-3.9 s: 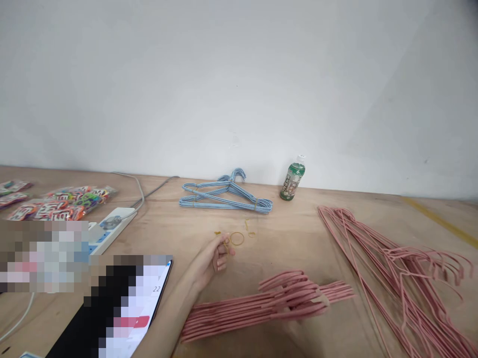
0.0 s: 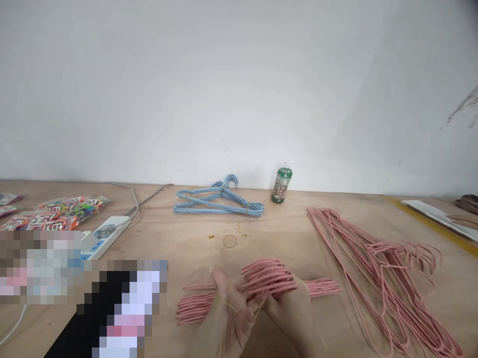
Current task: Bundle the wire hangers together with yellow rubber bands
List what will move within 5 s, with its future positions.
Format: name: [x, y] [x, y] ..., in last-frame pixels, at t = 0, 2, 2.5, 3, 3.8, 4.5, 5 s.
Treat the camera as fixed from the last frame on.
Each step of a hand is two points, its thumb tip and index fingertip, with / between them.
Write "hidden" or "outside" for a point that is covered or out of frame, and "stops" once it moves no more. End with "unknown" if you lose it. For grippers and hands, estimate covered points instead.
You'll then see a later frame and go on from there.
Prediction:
yellow rubber band: [238, 316] hidden [282, 270] hidden hidden [279, 288] [277, 288]
left hand: [228, 264]/[257, 266] [311, 298]/[311, 297] [236, 305]/[226, 272] [223, 301]/[232, 278] stops

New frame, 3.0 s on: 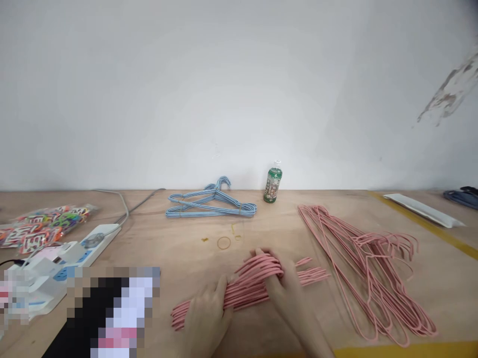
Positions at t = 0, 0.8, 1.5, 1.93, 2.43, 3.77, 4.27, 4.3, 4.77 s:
bunch of pink wire hangers: [248, 286] [249, 286] [250, 288] [251, 286] [251, 284] [254, 286] [254, 284] [254, 284] [260, 279]
yellow rubber band: hidden hidden [272, 285] [271, 286] [270, 287] hidden [276, 287] [276, 287] [268, 273]
left hand: [218, 303]/[227, 280] [220, 304]/[227, 281] [221, 306]/[228, 281] [221, 305]/[228, 278] [220, 305]/[229, 280] [222, 304]/[231, 285] [238, 300]/[240, 280] [239, 299]/[240, 279] [226, 249]/[226, 250]
right hand: [262, 265]/[252, 261] [264, 272]/[257, 264] [259, 291]/[258, 276] [263, 296]/[255, 276] [262, 283]/[256, 283] unknown

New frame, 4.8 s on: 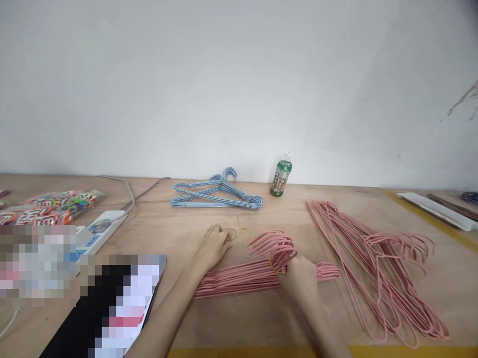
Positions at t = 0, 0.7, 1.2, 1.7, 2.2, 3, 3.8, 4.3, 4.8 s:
bunch of pink wire hangers: [265, 271] [264, 270] [266, 269] [268, 268] [271, 266] [274, 270] [287, 264] [290, 273] [287, 272]
yellow rubber band: [273, 266] [275, 266] [277, 263] [278, 260] [280, 257] [283, 261] [301, 260] [309, 261] [304, 263]
yellow rubber band: [231, 234] hidden hidden hidden hidden hidden [165, 299] [188, 308] [190, 307]
left hand: [232, 240]/[231, 241] [193, 247]/[192, 241] [215, 302]/[214, 296] [225, 288]/[226, 293] [205, 249]/[204, 253] [180, 281]/[184, 265] [192, 289]/[179, 273] [198, 312]/[180, 274] [206, 316]/[190, 267]

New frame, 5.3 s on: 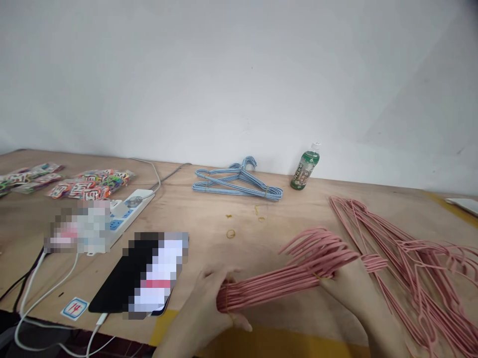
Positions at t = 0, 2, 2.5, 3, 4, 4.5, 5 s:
bunch of pink wire hangers: [306, 272] hidden [339, 285] [317, 267] [283, 279] [263, 282] [256, 281]
yellow rubber band: hidden hidden [350, 275] [329, 273] [283, 253] [261, 254] [255, 252]
yellow rubber band: [226, 298] hidden [244, 300] [237, 265] hidden hidden hidden
left hand: [248, 331]/[241, 272] [200, 296]/[224, 254] [240, 296]/[230, 256] [250, 267]/[213, 250] [224, 281]/[228, 277] [208, 290]/[210, 286] [205, 290]/[206, 295]

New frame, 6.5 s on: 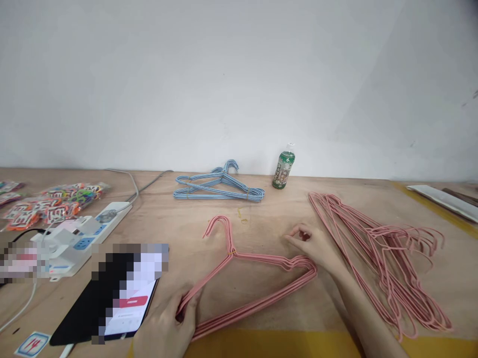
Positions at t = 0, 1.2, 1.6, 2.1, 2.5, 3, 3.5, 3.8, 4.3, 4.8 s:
yellow rubber band: [287, 237] [290, 242] [291, 239] [294, 233] [295, 224] [301, 219] [277, 228] [277, 228] [282, 229] [287, 224]
right hand: [286, 236]/[292, 239] [290, 239]/[291, 237] [289, 235]/[290, 240] [295, 228]/[296, 233] [300, 224]/[303, 230] [307, 222]/[314, 229] [301, 225]/[292, 220] [290, 229]/[288, 229] [282, 228]/[287, 231] [293, 222]/[292, 226]

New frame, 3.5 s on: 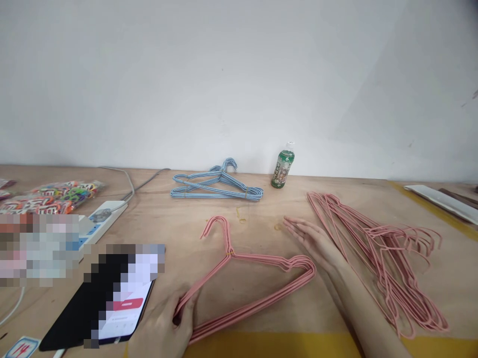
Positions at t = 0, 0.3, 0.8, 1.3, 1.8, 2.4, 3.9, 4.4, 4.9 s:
yellow rubber band: [277, 227] [277, 227] [282, 230] [287, 225] [294, 223] [293, 221] [327, 271] [344, 266] [332, 262]
right hand: [301, 226]/[292, 221] [289, 229]/[288, 229] [282, 228]/[287, 231] [293, 223]/[292, 227] [300, 222]/[296, 220] [299, 223]/[299, 219] [320, 272]/[306, 256] [333, 258]/[316, 245] [329, 255]/[311, 255]

